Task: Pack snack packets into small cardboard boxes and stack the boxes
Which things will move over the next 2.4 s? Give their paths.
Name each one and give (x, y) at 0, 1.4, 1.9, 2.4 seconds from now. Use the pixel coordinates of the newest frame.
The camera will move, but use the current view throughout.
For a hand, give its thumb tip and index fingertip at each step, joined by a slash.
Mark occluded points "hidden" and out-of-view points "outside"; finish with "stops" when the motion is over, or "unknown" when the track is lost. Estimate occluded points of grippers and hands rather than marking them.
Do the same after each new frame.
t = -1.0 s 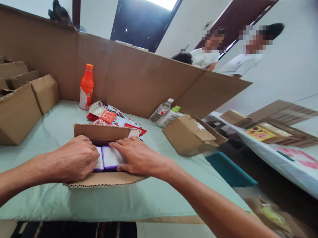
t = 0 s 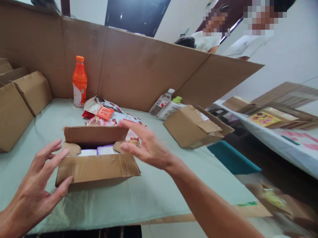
small cardboard box: (98, 161) (137, 188) (234, 173) (226, 157)
right hand: (121, 150)/(117, 127) (166, 231)/(147, 190) (254, 184)/(252, 173) (237, 168)/(237, 161)

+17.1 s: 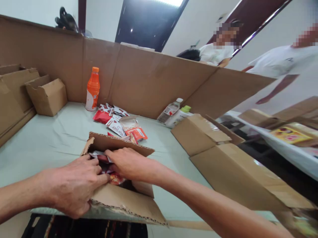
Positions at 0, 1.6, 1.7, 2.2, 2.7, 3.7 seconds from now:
small cardboard box: (122, 182) (117, 166) (117, 166) (112, 170) (179, 198) (179, 129)
left hand: (90, 199)/(107, 187) (88, 157)/(93, 142) (86, 158)/(91, 148) (78, 161)/(88, 156) (122, 189)/(131, 170) (118, 180)/(124, 173)
right hand: (110, 166)/(108, 160) (152, 176)/(136, 160) (148, 193)/(135, 164) (132, 209)/(123, 171) (206, 232)/(203, 198) (186, 130)/(190, 127)

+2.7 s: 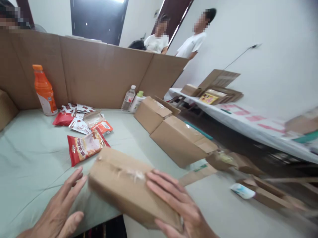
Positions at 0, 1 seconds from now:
small cardboard box: (133, 187) (136, 118)
left hand: (81, 202)/(88, 177) (89, 187)/(94, 177)
right hand: (156, 211)/(147, 181) (140, 117)/(143, 113)

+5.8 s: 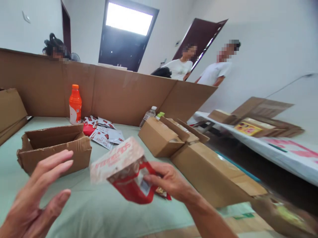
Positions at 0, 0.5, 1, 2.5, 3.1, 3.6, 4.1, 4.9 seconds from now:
small cardboard box: (56, 151) (56, 151) (56, 151) (56, 151) hidden hidden (79, 174) (82, 170)
red and beige snack pouch: (127, 171) (106, 202) (97, 216) hidden (89, 180) stops
white Super Meal packet: (115, 136) (115, 136) (115, 136) (115, 136) (115, 136) (114, 134) (138, 122) (84, 173)
right hand: (143, 176)/(140, 179) (128, 220)/(132, 210) (100, 216)/(96, 224) (69, 177)/(73, 179) (114, 143)/(108, 147) (114, 143)/(115, 138) (136, 133)/(135, 132) (94, 174)/(87, 173)

